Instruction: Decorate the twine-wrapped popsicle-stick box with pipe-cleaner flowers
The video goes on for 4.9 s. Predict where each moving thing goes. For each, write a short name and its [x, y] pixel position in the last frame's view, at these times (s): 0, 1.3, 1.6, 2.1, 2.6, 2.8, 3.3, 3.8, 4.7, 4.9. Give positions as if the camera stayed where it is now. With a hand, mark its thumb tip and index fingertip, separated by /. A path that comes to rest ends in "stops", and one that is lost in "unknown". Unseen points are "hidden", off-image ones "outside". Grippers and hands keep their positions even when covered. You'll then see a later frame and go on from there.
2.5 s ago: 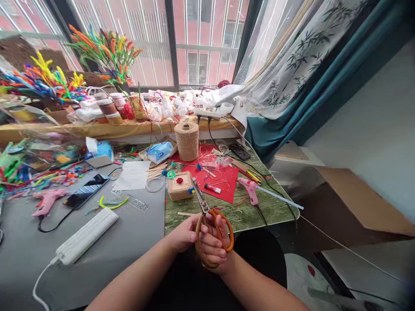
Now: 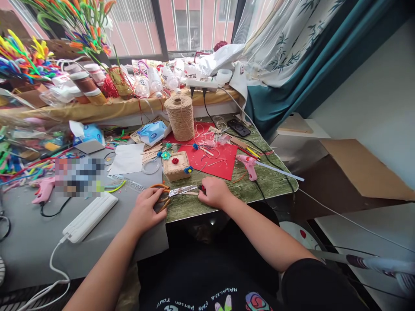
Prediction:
red lighter: [203, 189] [203, 196] [203, 195] [204, 193] [199, 193] [199, 191] [207, 181] stops
right hand: [200, 191]/[204, 189] [200, 189]/[202, 199] [200, 188]/[202, 198] [201, 185]/[203, 196] [200, 187]/[200, 198] [202, 189]/[201, 190] [204, 170]/[207, 184] stops

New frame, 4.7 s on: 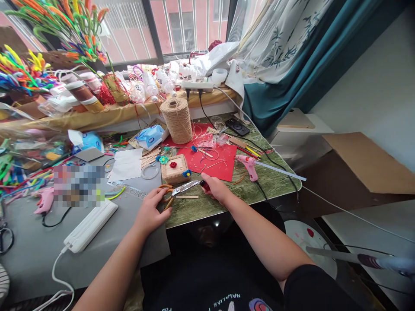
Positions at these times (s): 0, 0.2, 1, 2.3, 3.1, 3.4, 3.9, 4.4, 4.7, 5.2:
red lighter: [205, 186] [205, 186] hidden [212, 178] [211, 177] [203, 187] stops

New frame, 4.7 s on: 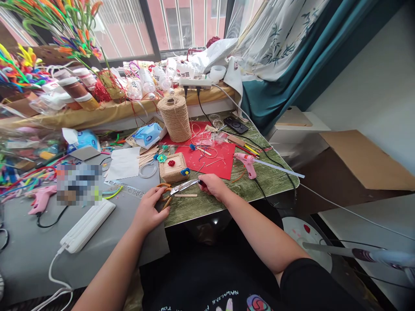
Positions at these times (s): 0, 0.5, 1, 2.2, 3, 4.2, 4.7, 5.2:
orange-handled scissors: [173, 191] [173, 191] [173, 191] [173, 190] [173, 190] [174, 190] [171, 185] [171, 157]
red lighter: [203, 185] [202, 184] [203, 185] [203, 185] [202, 185] [204, 182] [214, 179] [202, 170]
left hand: [167, 206]/[170, 189] [167, 206]/[169, 189] [167, 206]/[170, 189] [167, 206]/[170, 189] [167, 205]/[169, 188] [168, 205]/[170, 189] [164, 199]/[166, 181] [165, 167]/[166, 157]
right hand: [198, 176]/[202, 188] [197, 175]/[201, 188] [198, 177]/[201, 188] [197, 173]/[200, 188] [197, 176]/[200, 187] [204, 169]/[202, 186] [219, 167]/[208, 175] [200, 169]/[202, 169]

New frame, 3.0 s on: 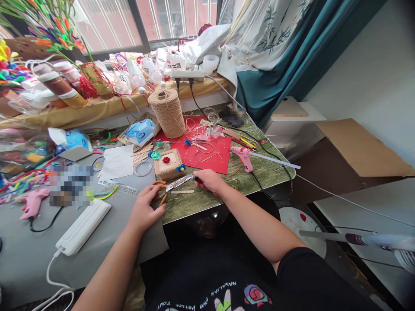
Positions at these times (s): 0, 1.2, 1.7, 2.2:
orange-handled scissors: [169, 187] [170, 188] [166, 182] [165, 154]
red lighter: [198, 181] [200, 177] [209, 174] [198, 166]
left hand: [164, 203]/[165, 186] [164, 203]/[166, 186] [159, 197]/[160, 179] [159, 165]/[160, 154]
right hand: [193, 172]/[196, 183] [200, 164]/[198, 182] [214, 162]/[203, 171] [195, 165]/[198, 164]

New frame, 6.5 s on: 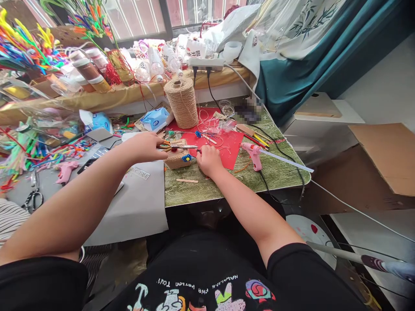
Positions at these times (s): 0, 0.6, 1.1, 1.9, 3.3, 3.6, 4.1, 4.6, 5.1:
orange-handled scissors: [172, 146] [169, 146] [170, 180] stops
red lighter: [199, 153] [203, 151] [210, 181] [192, 189] stops
left hand: [168, 155]/[163, 152] [161, 154]/[162, 147] [162, 194]/[167, 177] [158, 193]/[165, 179] stops
right hand: [198, 153]/[201, 153] [201, 152]/[203, 151] [209, 175]/[206, 186] [195, 183]/[192, 190] [195, 183]/[194, 186] stops

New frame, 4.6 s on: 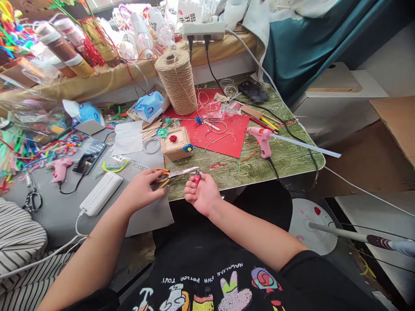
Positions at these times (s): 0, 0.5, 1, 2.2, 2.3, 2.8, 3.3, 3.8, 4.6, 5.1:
red lighter: [196, 180] [197, 180] [197, 180] [197, 180] [197, 180] [194, 197] stops
right hand: [198, 174]/[196, 179] [198, 174]/[197, 179] [198, 175]/[197, 179] [198, 174]/[197, 179] [198, 174]/[197, 179] [191, 192]/[193, 195] [189, 196]/[191, 198] stops

